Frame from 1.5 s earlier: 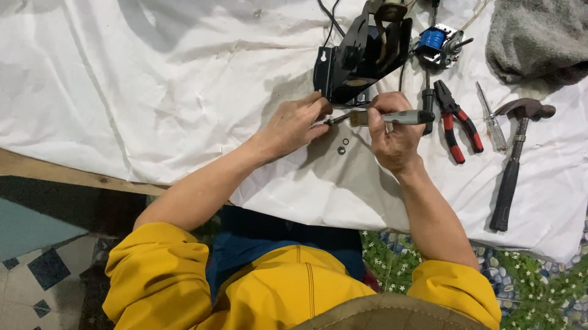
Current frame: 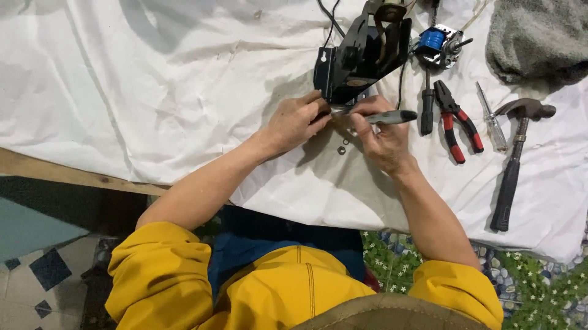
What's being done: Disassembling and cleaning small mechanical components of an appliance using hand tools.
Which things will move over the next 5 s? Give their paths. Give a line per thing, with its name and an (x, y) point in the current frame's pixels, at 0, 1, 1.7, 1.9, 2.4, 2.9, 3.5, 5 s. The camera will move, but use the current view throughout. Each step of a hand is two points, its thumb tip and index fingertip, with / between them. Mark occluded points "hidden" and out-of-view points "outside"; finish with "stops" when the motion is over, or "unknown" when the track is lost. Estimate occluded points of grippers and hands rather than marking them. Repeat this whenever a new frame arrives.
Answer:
small paintbrush with grey handle: (379, 118) (385, 115) (396, 106) (394, 111) (386, 113) (399, 110) (387, 112) (379, 115)
left hand: (331, 116)/(321, 114) (329, 116)/(319, 114) (330, 115)/(325, 111) (330, 115)/(322, 111) (329, 116)/(316, 116) (330, 118)/(326, 109) (331, 115)/(316, 114) (329, 116)/(326, 99)
right hand: (353, 113)/(350, 114) (363, 108)/(361, 107) (373, 101)/(370, 105) (374, 105)/(369, 106) (364, 108)/(363, 114) (380, 101)/(374, 105) (365, 104)/(362, 106) (357, 107)/(356, 108)

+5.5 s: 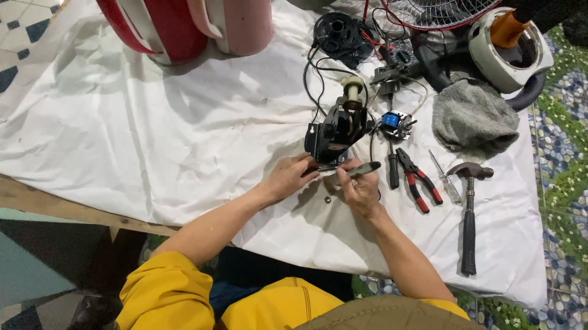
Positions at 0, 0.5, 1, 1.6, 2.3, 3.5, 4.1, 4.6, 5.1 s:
small paintbrush with grey handle: (355, 172) (355, 172) (353, 172) (359, 173) (371, 173) (361, 175) (352, 176) (371, 170) (357, 176)
right hand: (338, 170)/(338, 171) (339, 167)/(339, 170) (336, 169)/(336, 170) (345, 168)/(344, 172) (355, 164)/(351, 168) (346, 166)/(345, 169) (335, 173)/(334, 176) (354, 163)/(352, 167) (337, 170)/(339, 172)

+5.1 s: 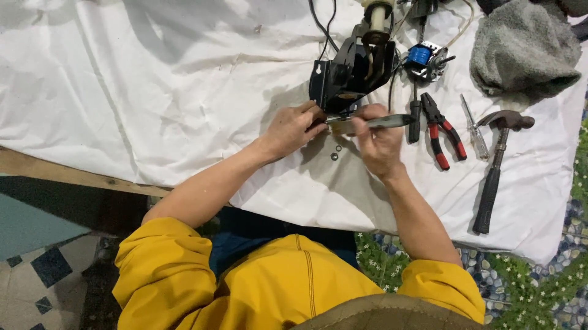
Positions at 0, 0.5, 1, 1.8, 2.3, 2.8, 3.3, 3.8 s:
small paintbrush with grey handle: (375, 123) (392, 109) (507, 92) (470, 109) (470, 109) (470, 109) hidden hidden
long metal bolt: (337, 118) (339, 117) (340, 123) (334, 110) (335, 102) (326, 50) (332, 10) (348, 24)
left hand: (325, 123)/(319, 119) (328, 120)/(323, 114) (335, 131)/(329, 122) (327, 121)/(321, 109) (323, 106)/(323, 99) (316, 51)/(320, 42) (307, 3)/outside (325, 22)/(332, 13)
right hand: (352, 116)/(353, 118) (373, 104)/(372, 105) (482, 87)/(477, 89) (343, 158)/(339, 145) (340, 152)/(343, 141) (420, 60)/(410, 65) (429, 30)/(424, 26) (433, 21)/(423, 24)

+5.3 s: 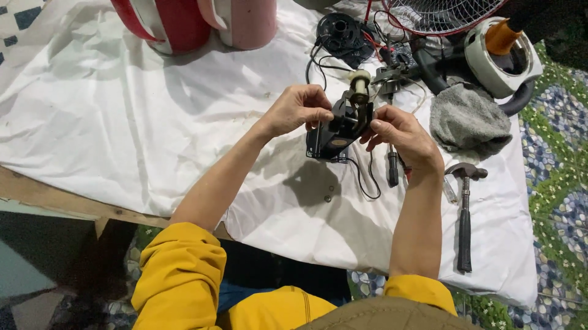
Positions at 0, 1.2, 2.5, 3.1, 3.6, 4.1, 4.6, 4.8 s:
long metal bolt: (344, 118) (350, 119) (350, 122) (347, 123) (351, 125) (351, 128) stops
left hand: (331, 118)/(329, 108) (338, 122)/(337, 113) (338, 119)/(337, 114) (334, 126)/(337, 116) (336, 126)/(338, 119) (338, 128)/(337, 120) (337, 128)/(333, 124) (337, 129)/(333, 124)
right hand: (375, 121)/(371, 124) (375, 125)/(370, 122) (369, 126)/(371, 126) (362, 129)/(369, 135) (369, 127)/(368, 130) (366, 133)/(365, 137) (371, 132)/(366, 132) (364, 134)/(363, 131)

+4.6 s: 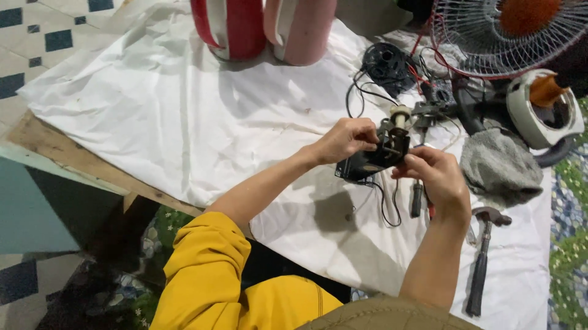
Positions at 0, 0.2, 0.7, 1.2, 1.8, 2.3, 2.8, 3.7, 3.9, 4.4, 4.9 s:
small metal washer: (354, 208) (354, 208) (354, 208) (354, 208) hidden hidden hidden (399, 161) stops
black fan mounting bracket assembly: (375, 155) (376, 153) (376, 155) (379, 156) (390, 148) (380, 148) stops
left hand: (377, 147)/(374, 143) (376, 148)/(374, 143) (377, 153)/(370, 141) (374, 152)/(370, 148) (391, 167)/(382, 122) (398, 169)/(370, 137) (405, 160)/(373, 139) (394, 155)/(377, 140) (392, 156)/(376, 139) stops
right hand: (409, 156)/(404, 155) (402, 157)/(401, 154) (400, 161)/(402, 156) (410, 164)/(404, 163) (354, 221)/(355, 211) (372, 207)/(369, 202) (353, 210)/(356, 196) (402, 163)/(404, 158) (395, 159)/(397, 154) stops

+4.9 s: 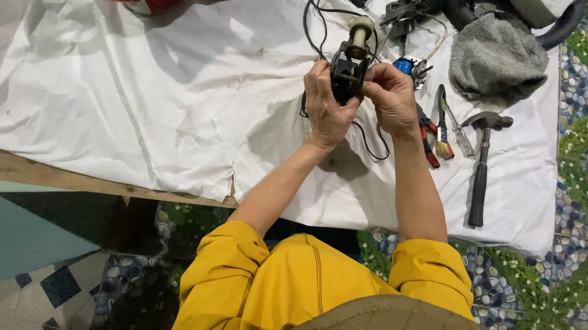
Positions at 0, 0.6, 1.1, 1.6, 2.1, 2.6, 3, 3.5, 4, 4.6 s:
small metal nut: (332, 162) (332, 162) (332, 162) (347, 128) (366, 87) (363, 86) (364, 86) (362, 85) (362, 86) (375, 81)
right hand: (359, 82)/(367, 77) (364, 86)/(366, 79) (361, 141)/(360, 137) (338, 166)/(333, 158) (362, 91)/(368, 79) (364, 83)/(365, 82) (375, 79)/(361, 88) (370, 83)/(365, 81) (363, 86)/(364, 82) (377, 76)/(369, 80)

